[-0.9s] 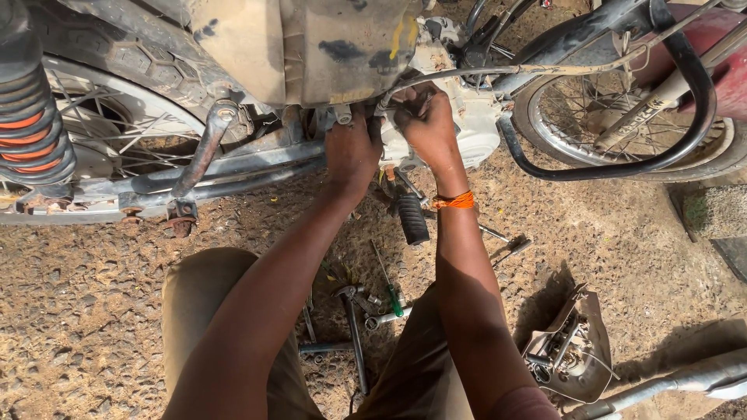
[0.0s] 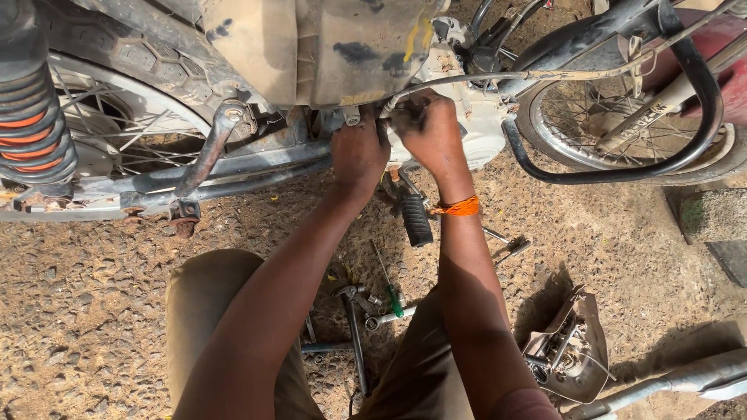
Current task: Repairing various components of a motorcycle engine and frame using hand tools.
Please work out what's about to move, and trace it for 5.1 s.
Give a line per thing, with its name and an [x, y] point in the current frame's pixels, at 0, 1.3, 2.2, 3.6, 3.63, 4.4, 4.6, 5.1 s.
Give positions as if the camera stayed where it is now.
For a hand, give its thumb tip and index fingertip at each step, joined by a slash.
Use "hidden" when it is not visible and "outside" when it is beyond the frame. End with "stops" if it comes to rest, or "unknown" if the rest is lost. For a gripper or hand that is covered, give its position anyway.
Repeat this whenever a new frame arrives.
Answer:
grey control cable with metal end fitting: [516, 75] [514, 74] [516, 75] [501, 83] [503, 83] [505, 90] stops
left hand: [383, 123]/[368, 107] [377, 125]/[364, 107] [379, 148]/[361, 125] [379, 138]/[365, 131] [380, 138]/[364, 130] [379, 127]/[372, 120] stops

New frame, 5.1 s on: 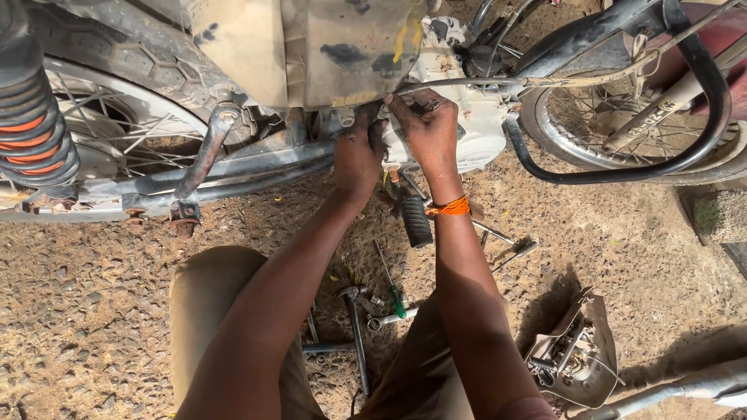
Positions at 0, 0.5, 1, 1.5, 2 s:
left hand: [382, 122]/[374, 120] [378, 122]/[376, 113] [397, 139]/[383, 110] [395, 135]/[377, 99] [395, 139]/[377, 98]

